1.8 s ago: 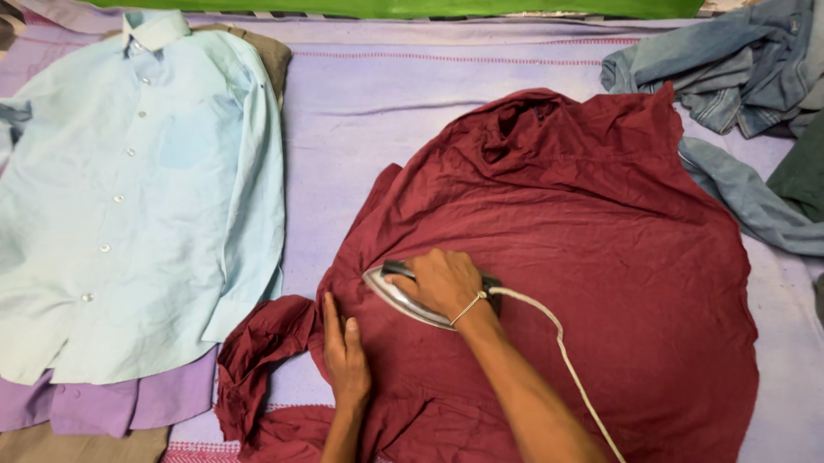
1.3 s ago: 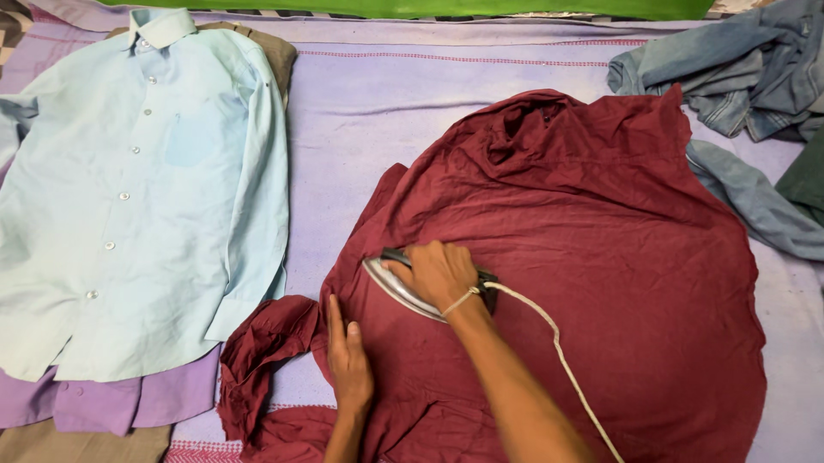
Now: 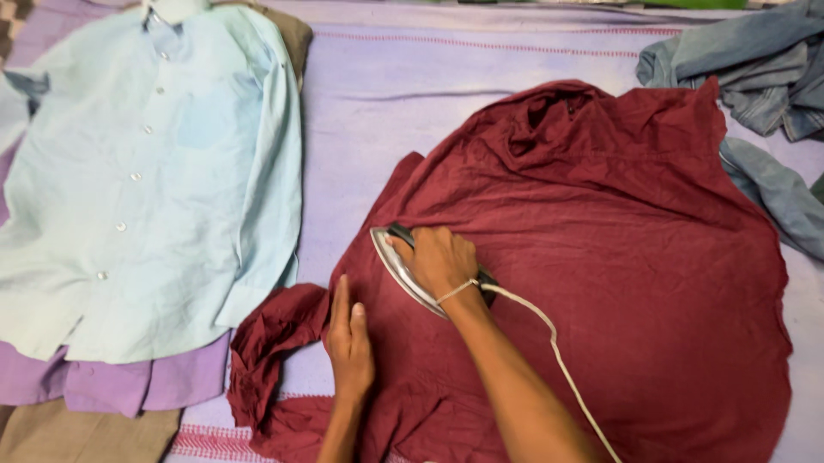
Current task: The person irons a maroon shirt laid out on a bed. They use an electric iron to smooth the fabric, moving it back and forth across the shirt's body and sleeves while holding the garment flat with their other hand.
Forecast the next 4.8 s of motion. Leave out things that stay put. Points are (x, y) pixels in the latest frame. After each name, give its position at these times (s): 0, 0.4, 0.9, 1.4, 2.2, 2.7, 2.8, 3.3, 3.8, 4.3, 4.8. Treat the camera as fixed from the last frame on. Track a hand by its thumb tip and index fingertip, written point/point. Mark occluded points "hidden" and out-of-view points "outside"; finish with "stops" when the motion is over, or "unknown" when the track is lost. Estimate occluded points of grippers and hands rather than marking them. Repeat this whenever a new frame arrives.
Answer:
electric iron: (425, 271) (426, 313) (427, 326) (460, 328) (466, 304) (454, 278) (467, 291) (474, 279) (491, 277) (505, 274) (520, 271)
left hand: (355, 304)/(340, 276) (368, 337)/(343, 284) (387, 363)/(344, 282) (405, 301)/(381, 264) (424, 318)/(414, 285) stops
right hand: (387, 236)/(419, 250) (385, 295)/(415, 290) (384, 326)/(414, 316) (421, 301)/(448, 305) (460, 298)/(459, 257) (445, 268)/(444, 232) (458, 279)/(456, 243) (470, 266)/(471, 231) (491, 265)/(491, 230) (505, 262)/(508, 228) (524, 259)/(529, 225)

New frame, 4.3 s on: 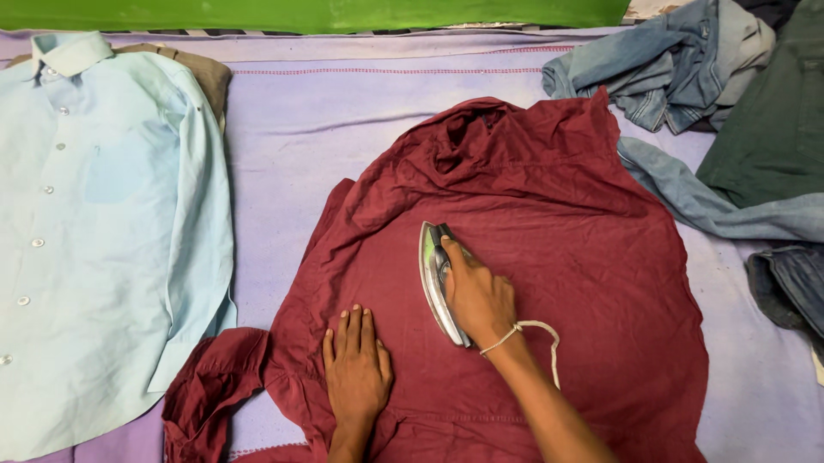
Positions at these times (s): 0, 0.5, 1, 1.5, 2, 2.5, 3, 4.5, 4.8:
electric iron: (449, 283) (463, 278) (481, 268) (502, 265) (519, 253) (533, 247) (542, 247) (571, 248) (579, 253)
left hand: (378, 344)/(364, 310) (378, 342)/(364, 309) (378, 342)/(363, 309) (407, 306)/(383, 267) (415, 306)/(385, 267) (415, 305)/(385, 266) (414, 305)/(384, 265) (505, 260)/(494, 219) (505, 260)/(494, 218)
right hand: (448, 271)/(446, 238) (465, 266)/(465, 232) (484, 256)/(487, 221) (509, 254)/(510, 220) (525, 242)/(532, 209) (541, 233)/(549, 200) (551, 238)/(560, 203) (581, 241)/(592, 206) (587, 245)/(600, 209)

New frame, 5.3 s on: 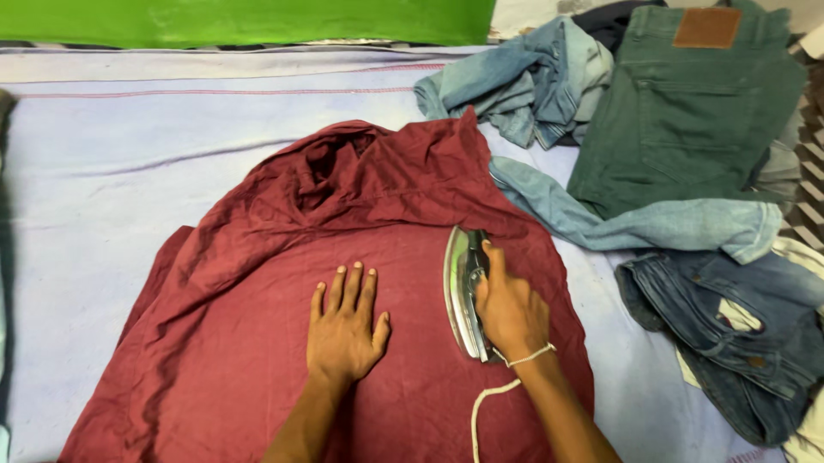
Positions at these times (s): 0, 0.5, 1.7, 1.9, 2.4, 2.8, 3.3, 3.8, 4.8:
electric iron: (471, 293) (488, 293) (524, 304) (530, 308) (544, 308) (555, 301) (570, 296) (579, 374) (568, 320)
left hand: (385, 314)/(370, 269) (386, 315)/(371, 270) (388, 320)/(374, 275) (388, 320)/(373, 275) (471, 302)/(469, 262) (477, 303)/(473, 264) (478, 305)/(476, 264) (478, 303)/(476, 263) (483, 324)/(464, 270)
right hand: (480, 281)/(490, 242) (498, 281)/(507, 242) (533, 297)/(543, 258) (540, 301)/(552, 261) (553, 303)/(565, 263) (560, 298)/(573, 259) (576, 293)/(593, 255) (587, 358)/(611, 321) (575, 305)/(589, 262)

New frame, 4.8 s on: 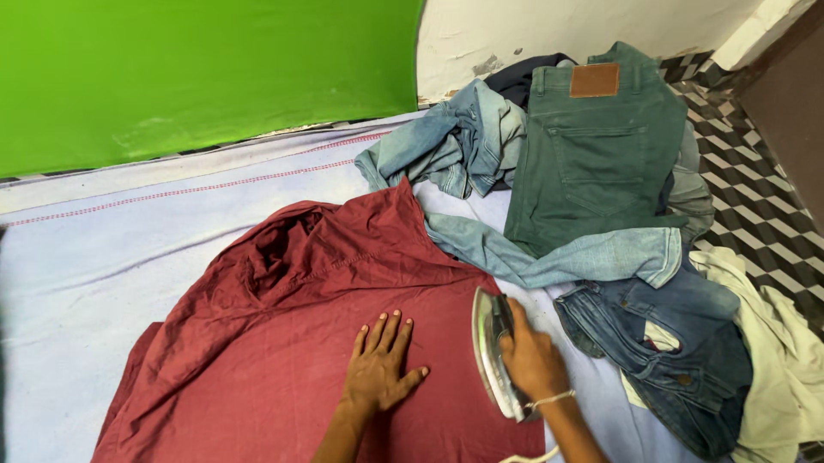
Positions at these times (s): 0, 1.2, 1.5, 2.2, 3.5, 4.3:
electric iron: (502, 354) (517, 335) (523, 346) (531, 398) (384, 345) (333, 363)
left hand: (425, 370)/(405, 319) (426, 375)/(403, 314) (425, 376)/(403, 314) (425, 375)/(403, 312) (337, 350)/(313, 314) (230, 340)/(223, 316)
right hand: (506, 339)/(513, 297) (518, 320)/(523, 280) (523, 333)/(527, 293) (532, 388)/(528, 342) (384, 330)/(380, 287) (323, 363)/(299, 334)

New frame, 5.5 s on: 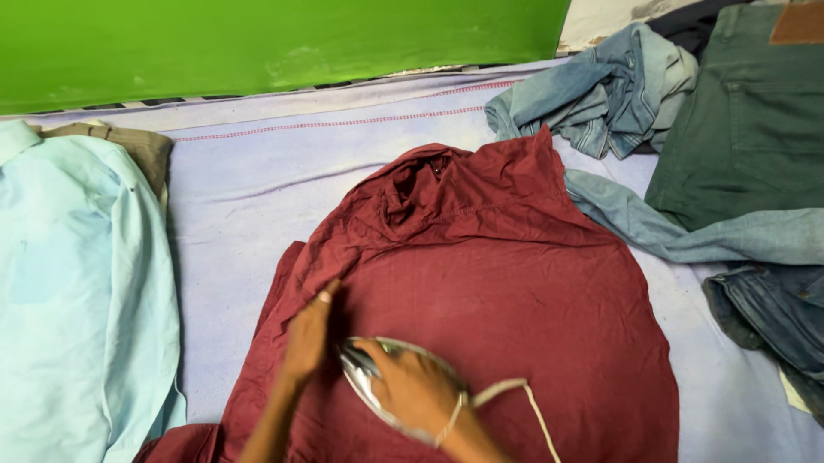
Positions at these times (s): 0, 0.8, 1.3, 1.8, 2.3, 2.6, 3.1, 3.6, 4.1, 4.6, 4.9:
electric iron: (399, 386) (425, 348) (473, 325) (498, 331) (528, 343) (553, 349) (634, 361) (719, 413) (750, 442) (765, 452) (775, 440)
left hand: (321, 297)/(337, 283) (378, 341)/(366, 310) (388, 342)/(370, 306) stops
right hand: (373, 377)/(358, 340) (413, 324)/(418, 286) (472, 303)/(478, 267) (497, 311)/(507, 273) (531, 319)/(541, 283) (555, 329)/(568, 290) (642, 339)/(658, 302) (735, 390)/(755, 352) (765, 422)/(783, 379) (794, 449)/(811, 403) (778, 414)/(799, 379)

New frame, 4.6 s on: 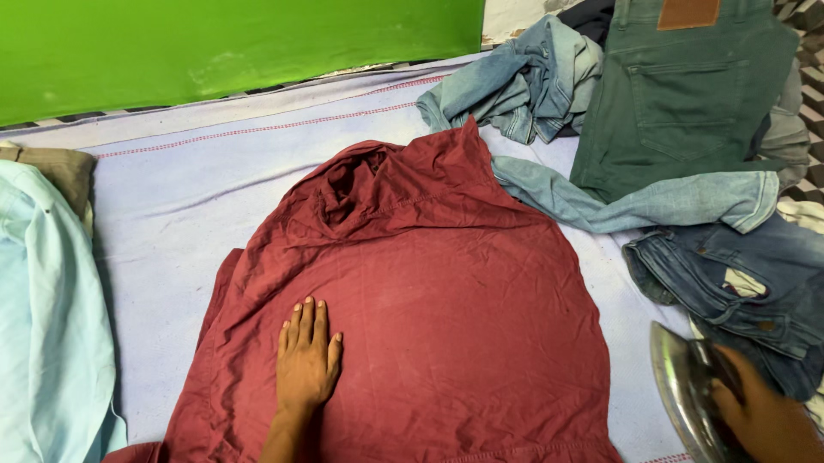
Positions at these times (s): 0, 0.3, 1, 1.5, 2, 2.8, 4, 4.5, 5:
electric iron: (695, 396) (697, 382) (709, 369) stops
maroon shirt: (394, 311) (394, 311) (411, 305) (413, 347) (417, 355) (402, 355) (403, 324) stops
right hand: (714, 388)/(725, 345) (694, 359)/(708, 325) (550, 274)/(554, 270) (602, 402)/(601, 388) (603, 437)/(604, 422) (576, 381)/(575, 349) (435, 354)/(428, 337) (553, 251)/(564, 222) (617, 364)/(625, 350)

